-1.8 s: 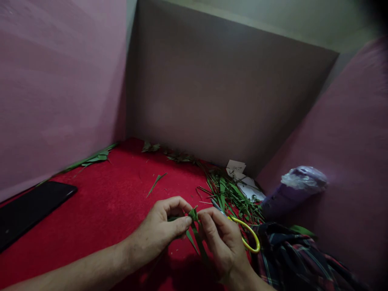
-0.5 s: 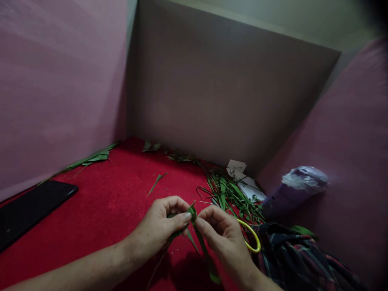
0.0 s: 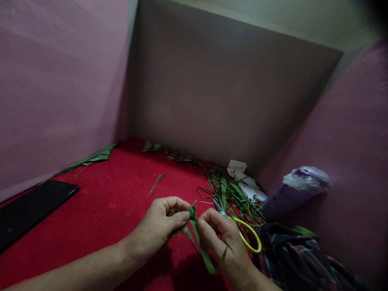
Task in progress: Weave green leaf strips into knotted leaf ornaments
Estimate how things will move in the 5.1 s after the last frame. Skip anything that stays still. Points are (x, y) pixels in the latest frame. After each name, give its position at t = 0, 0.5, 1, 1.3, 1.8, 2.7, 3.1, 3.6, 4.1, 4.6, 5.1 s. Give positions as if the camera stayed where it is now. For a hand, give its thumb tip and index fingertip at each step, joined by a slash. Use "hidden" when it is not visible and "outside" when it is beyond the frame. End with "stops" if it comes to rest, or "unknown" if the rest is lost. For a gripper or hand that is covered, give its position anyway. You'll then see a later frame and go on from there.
left hand: (196, 214)/(193, 213) (195, 208)/(192, 214) (197, 218)/(196, 221) (196, 221)/(195, 224) (196, 218)/(196, 221) (201, 219)/(197, 220) (201, 223)/(197, 220) (200, 217)/(196, 222) (199, 211)/(198, 224) (197, 209)/(193, 223) (200, 217)/(191, 221)
right hand: (199, 219)/(202, 236) (206, 211)/(196, 224) (195, 218)/(199, 225) (195, 221)/(199, 226) (195, 224)/(203, 232) (202, 222)/(197, 227) (201, 220)/(200, 228) (202, 218)/(199, 230) (199, 218)/(200, 231) (199, 218)/(199, 230) (198, 220)/(196, 232)

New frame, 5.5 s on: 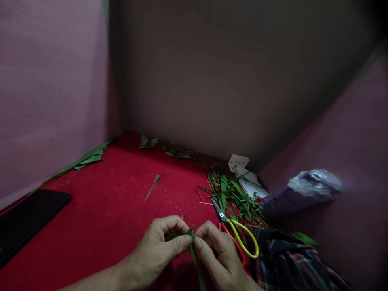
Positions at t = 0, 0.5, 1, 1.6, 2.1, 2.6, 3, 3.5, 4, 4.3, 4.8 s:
woven green leaf ornament: (190, 235) (192, 248) (192, 253) (191, 252) (190, 242) (185, 248) (183, 252) (182, 251) (180, 251) (181, 256) (181, 251)
left hand: (194, 239)/(189, 245) (183, 243)/(197, 256) (180, 246)/(188, 260) (179, 246)/(187, 262) (190, 240)/(194, 248) (196, 242)/(188, 242) (197, 238)/(185, 240) (195, 235)/(187, 234) (193, 223)/(184, 234) (198, 242)/(187, 241) (194, 227)/(185, 241)
right hand: (197, 239)/(196, 250) (204, 252)/(194, 250) (202, 260)/(193, 255) (205, 268)/(194, 262) (201, 248)/(196, 252) (193, 239)/(197, 251) (193, 240)/(197, 251) stops

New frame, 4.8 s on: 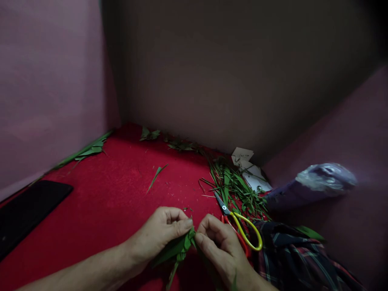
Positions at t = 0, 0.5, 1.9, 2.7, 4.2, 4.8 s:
woven green leaf ornament: (184, 244) (184, 243) (184, 231) (183, 240) (187, 249) (188, 253)
left hand: (197, 221)/(187, 233) (198, 228)/(190, 230) (194, 222)/(190, 220) (194, 228)/(190, 222) (197, 239)/(196, 245) (197, 245)/(196, 249)
right hand: (196, 233)/(203, 245) (196, 229)/(202, 240) (194, 227)/(197, 233) (199, 235)/(195, 241) (205, 226)/(203, 234) (205, 229)/(203, 237)

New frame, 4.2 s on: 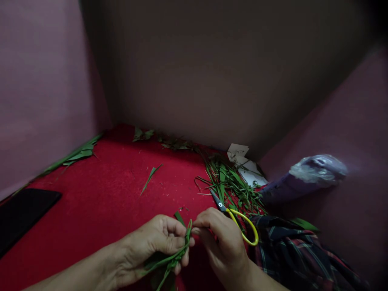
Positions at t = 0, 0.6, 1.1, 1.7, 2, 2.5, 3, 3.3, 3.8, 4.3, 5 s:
woven green leaf ornament: (179, 251) (180, 256) (180, 254) (189, 238) (189, 245) (191, 260) (189, 253) (189, 254) (191, 261) stops
left hand: (190, 240)/(189, 247) (189, 247)/(189, 251) (190, 244)/(186, 252) (179, 237)/(194, 239) (177, 246)/(196, 244) (172, 266)/(195, 254) (173, 250)/(191, 248) (172, 249)/(191, 248) (173, 256)/(191, 252) (171, 266)/(189, 256) (173, 264)/(189, 255)
right hand: (198, 226)/(195, 235) (198, 229)/(195, 239) (198, 236)/(189, 235) (205, 235)/(194, 219) (204, 245)/(194, 246) (200, 262)/(192, 271) unknown

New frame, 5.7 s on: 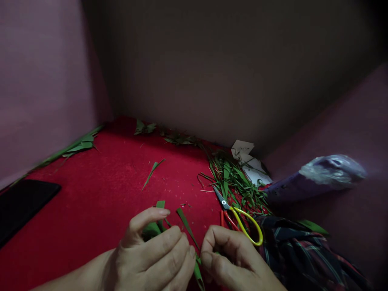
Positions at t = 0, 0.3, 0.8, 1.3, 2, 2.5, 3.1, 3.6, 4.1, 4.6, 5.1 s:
woven green leaf ornament: (197, 269) (198, 271) (198, 265) (194, 266) (194, 260) (194, 259) (198, 260) (201, 271) (198, 270) (197, 268) (196, 266)
left hand: (178, 270)/(194, 260) (178, 269)/(194, 261) (178, 268)/(194, 262) (181, 258)/(192, 256) (185, 249)/(196, 250) (187, 250)/(196, 248) (186, 254)/(197, 248) (186, 261)/(200, 255) (184, 268)/(200, 263) unknown
right hand: (201, 260)/(207, 267) (197, 260)/(208, 270) (210, 257)/(214, 273) (206, 261)/(204, 277) (213, 261)/(199, 262) (213, 245)/(202, 252) (208, 252)/(201, 256) (215, 255)/(204, 267) (212, 257)/(203, 272) (210, 255)/(201, 271) (211, 259)/(203, 273)

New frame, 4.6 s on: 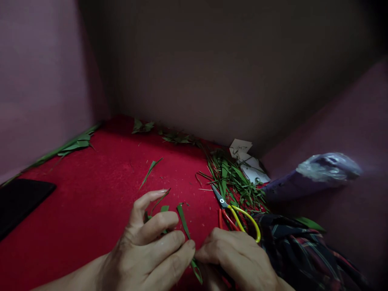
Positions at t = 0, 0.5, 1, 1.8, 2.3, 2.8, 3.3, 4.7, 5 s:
woven green leaf ornament: (195, 266) (193, 264) (194, 268) (182, 228) (186, 230) (190, 244) (186, 231) (191, 248) (192, 246)
right hand: (208, 253)/(199, 269) (209, 257)/(200, 272) (205, 256)/(200, 269) (224, 219)/(214, 205) (213, 232)/(202, 231) (216, 231)/(215, 236) (213, 233)/(199, 225) (205, 245)/(207, 255) (210, 258)/(197, 227)

